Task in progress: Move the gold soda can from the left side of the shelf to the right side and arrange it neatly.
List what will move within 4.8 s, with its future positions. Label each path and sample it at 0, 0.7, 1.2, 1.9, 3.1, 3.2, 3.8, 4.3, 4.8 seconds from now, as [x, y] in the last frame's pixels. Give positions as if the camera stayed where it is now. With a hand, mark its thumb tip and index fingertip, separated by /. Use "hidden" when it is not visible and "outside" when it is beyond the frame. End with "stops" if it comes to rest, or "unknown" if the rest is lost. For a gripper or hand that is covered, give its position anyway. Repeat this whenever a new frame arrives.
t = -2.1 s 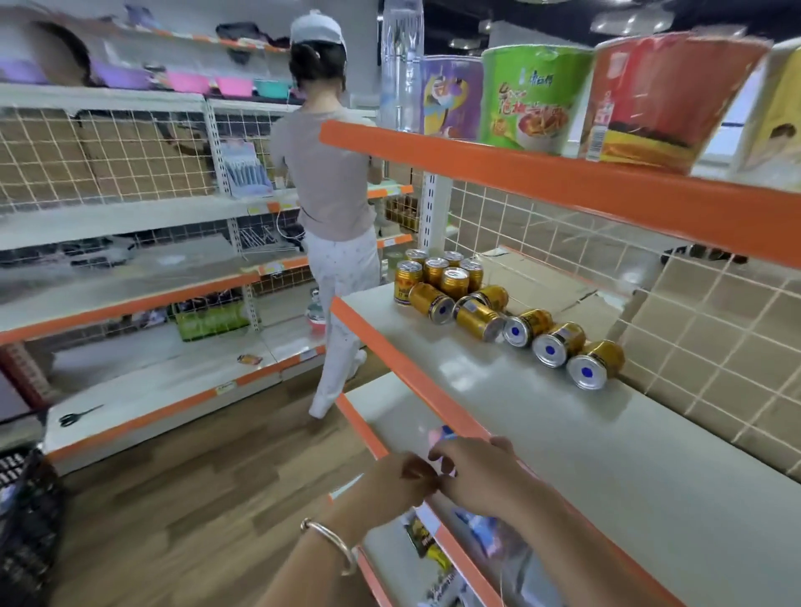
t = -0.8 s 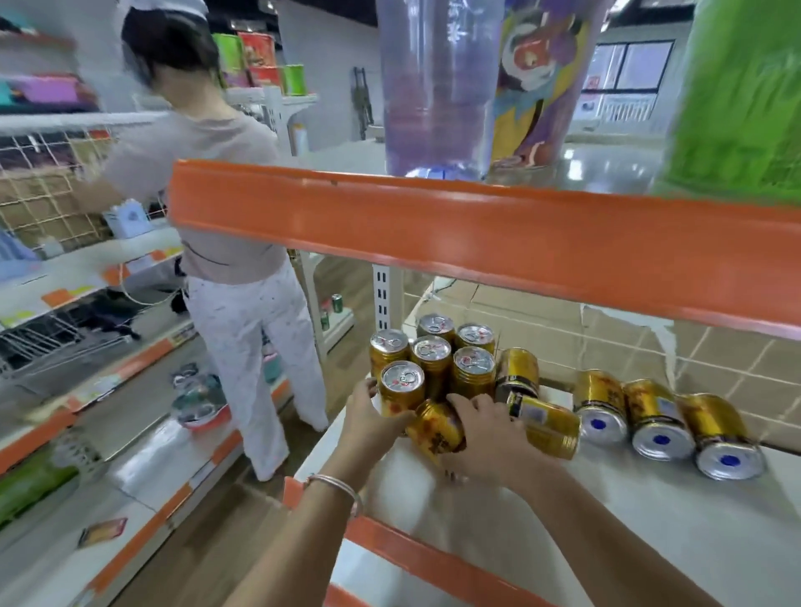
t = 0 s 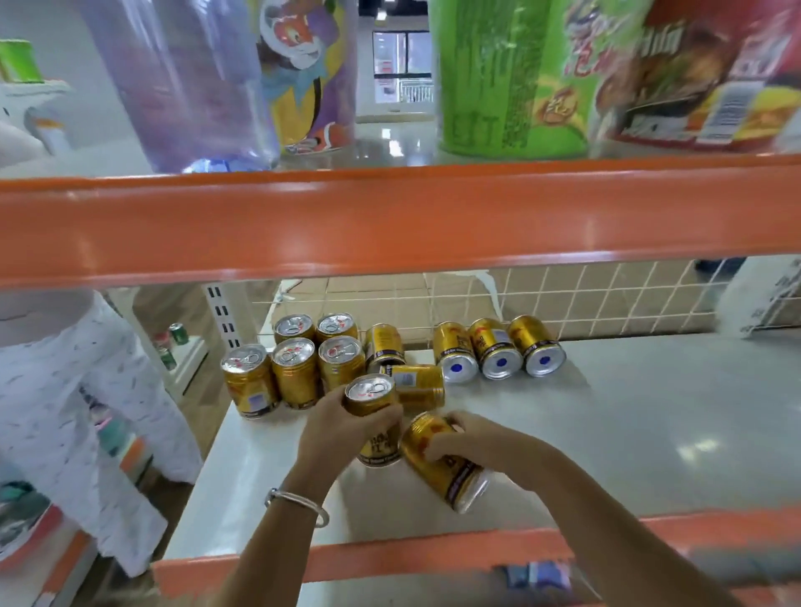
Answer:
gold soda can: [373, 419] outside outside outside outside outside outside hidden hidden
gold soda can: [443, 462] outside outside outside outside outside outside stops
left hand: [408, 410]/[383, 390] outside outside outside outside outside outside outside outside
right hand: [420, 452]/[424, 437] outside outside outside outside outside outside outside outside

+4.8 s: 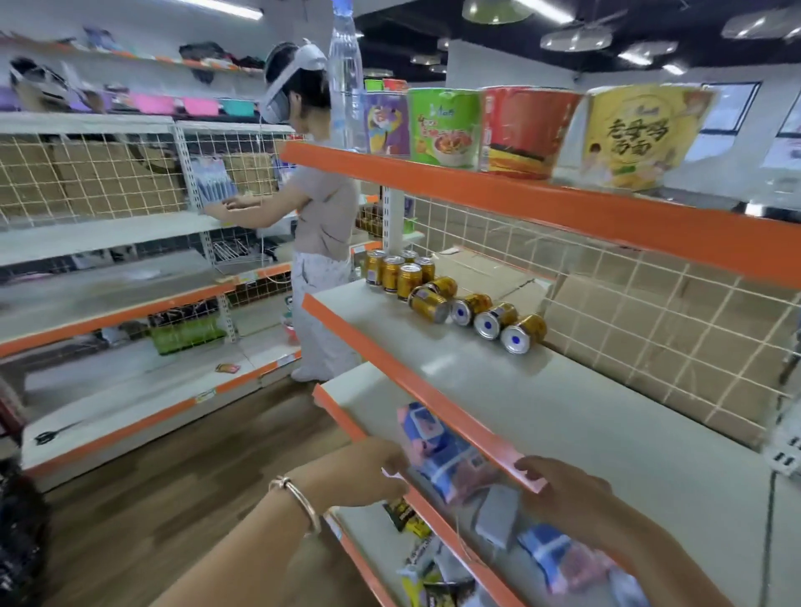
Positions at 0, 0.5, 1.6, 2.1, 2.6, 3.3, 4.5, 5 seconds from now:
gold soda can: [376, 268] [376, 268] [376, 268] [375, 267] [372, 271] [419, 321] outside outside
gold soda can: [409, 280] [409, 280] [409, 280] [403, 286] [393, 293] [437, 351] outside outside
left hand: [404, 475]/[409, 457] [357, 396]/[362, 387] [353, 262]/[360, 258] [369, 260]/[373, 242] [369, 268]/[371, 254] [409, 312]/[423, 306] outside outside
right hand: [517, 485]/[509, 455] [437, 385]/[443, 362] [393, 270]/[400, 264] [392, 276]/[412, 264] [379, 287]/[403, 270] [428, 323]/[465, 333] outside outside

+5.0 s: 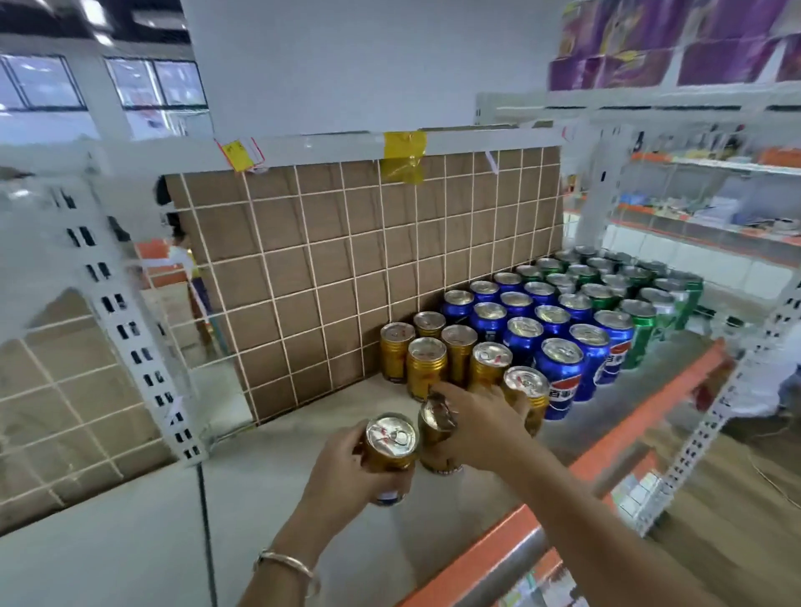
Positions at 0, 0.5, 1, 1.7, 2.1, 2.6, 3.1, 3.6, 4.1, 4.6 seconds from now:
gold soda can: [390, 457] [431, 438] [483, 422] [489, 417] stops
gold soda can: [439, 433] [434, 393] [447, 383] [457, 384] stops
left hand: [408, 488]/[401, 437] [466, 460]/[432, 412] [521, 436]/[482, 396] [396, 505]/[384, 482] outside unknown
right hand: [435, 437]/[430, 382] [433, 394]/[423, 348] [467, 368]/[441, 338] [406, 442]/[381, 429] outside unknown

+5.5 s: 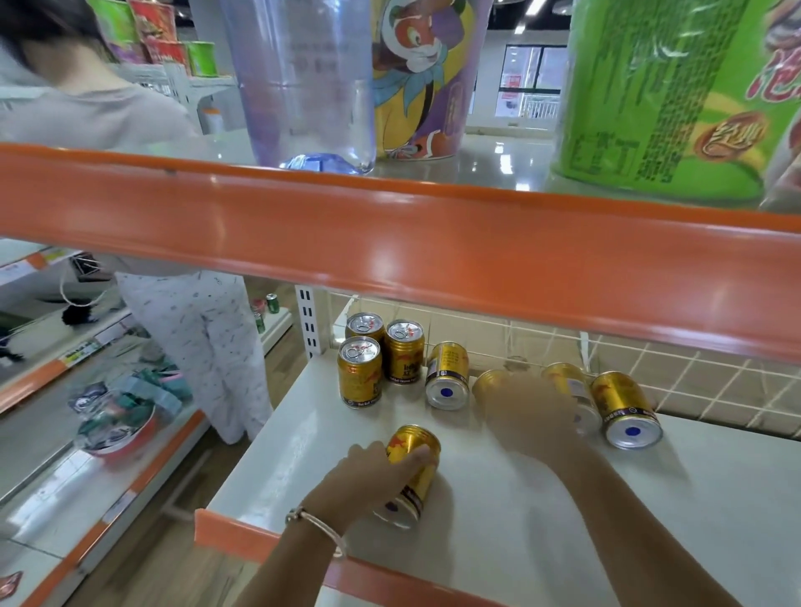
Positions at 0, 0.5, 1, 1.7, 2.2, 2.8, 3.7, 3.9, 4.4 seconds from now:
gold soda can: [407, 474] [417, 483] [493, 506] outside outside outside outside outside outside
gold soda can: [498, 394] [495, 455] [569, 508] outside outside outside outside outside outside
left hand: [428, 442]/[385, 454] [439, 459]/[405, 472] [517, 509]/[498, 482] outside outside outside outside outside outside
right hand: [497, 418]/[488, 416] [476, 473]/[481, 411] [532, 503]/[563, 461] outside outside outside outside outside outside

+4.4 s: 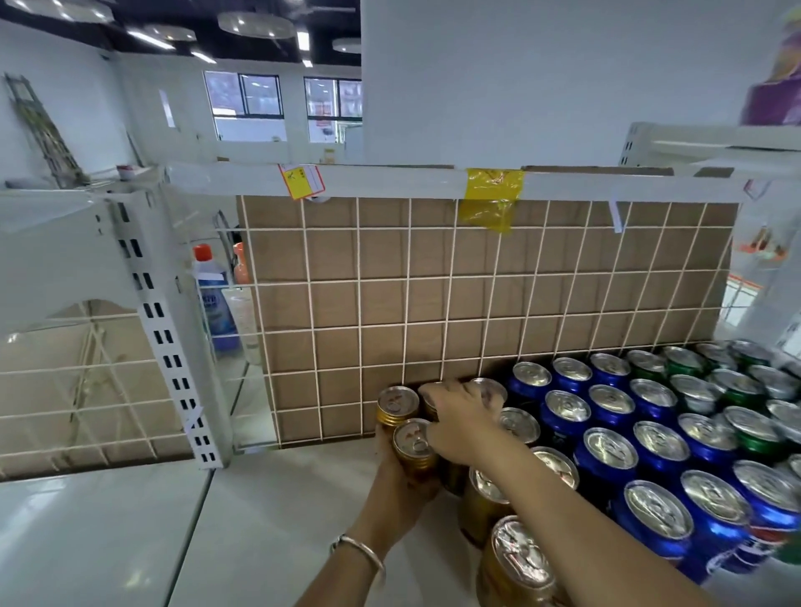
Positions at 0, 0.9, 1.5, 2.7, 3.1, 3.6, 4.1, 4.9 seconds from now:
left hand: [465, 482]/[420, 419] outside unknown
right hand: [434, 422]/[419, 380] outside outside outside outside outside outside outside

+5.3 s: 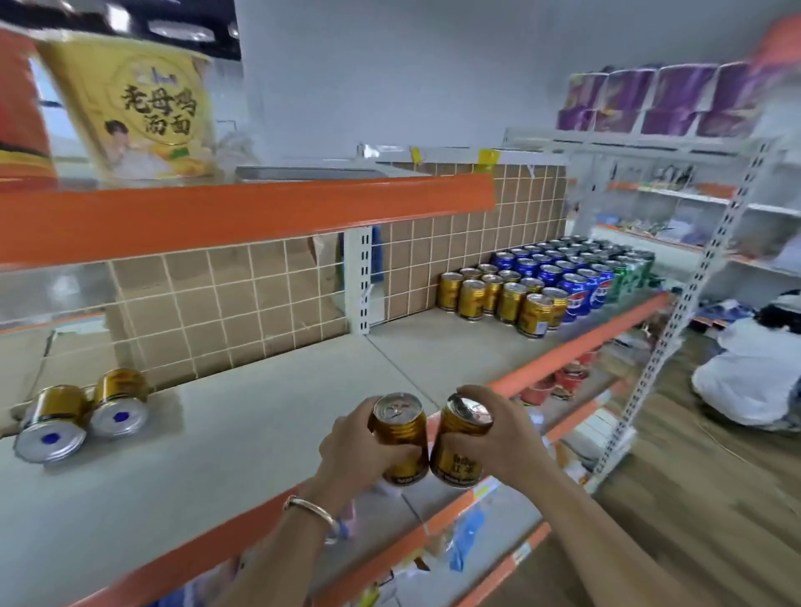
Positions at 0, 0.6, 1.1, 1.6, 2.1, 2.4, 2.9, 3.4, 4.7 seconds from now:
gold soda can: [399, 438] [475, 357] [474, 338] [485, 329] [515, 321] hidden hidden hidden hidden
gold soda can: [462, 439] [518, 338] [513, 307] [520, 287] [534, 273] [534, 273] hidden hidden hidden
left hand: [426, 450]/[401, 403] [495, 357]/[485, 333] [495, 341]/[484, 313] [509, 331]/[492, 303] [527, 289]/[532, 308] [527, 329]/[493, 339] [414, 425]/[394, 415] [246, 606]/[224, 597] outside
right hand: [440, 438]/[451, 391] [502, 342]/[513, 311] [499, 319]/[492, 294] [508, 305]/[491, 272] [521, 295]/[508, 283] [511, 300]/[493, 287] [421, 403]/[392, 390] [235, 601]/[193, 575] outside

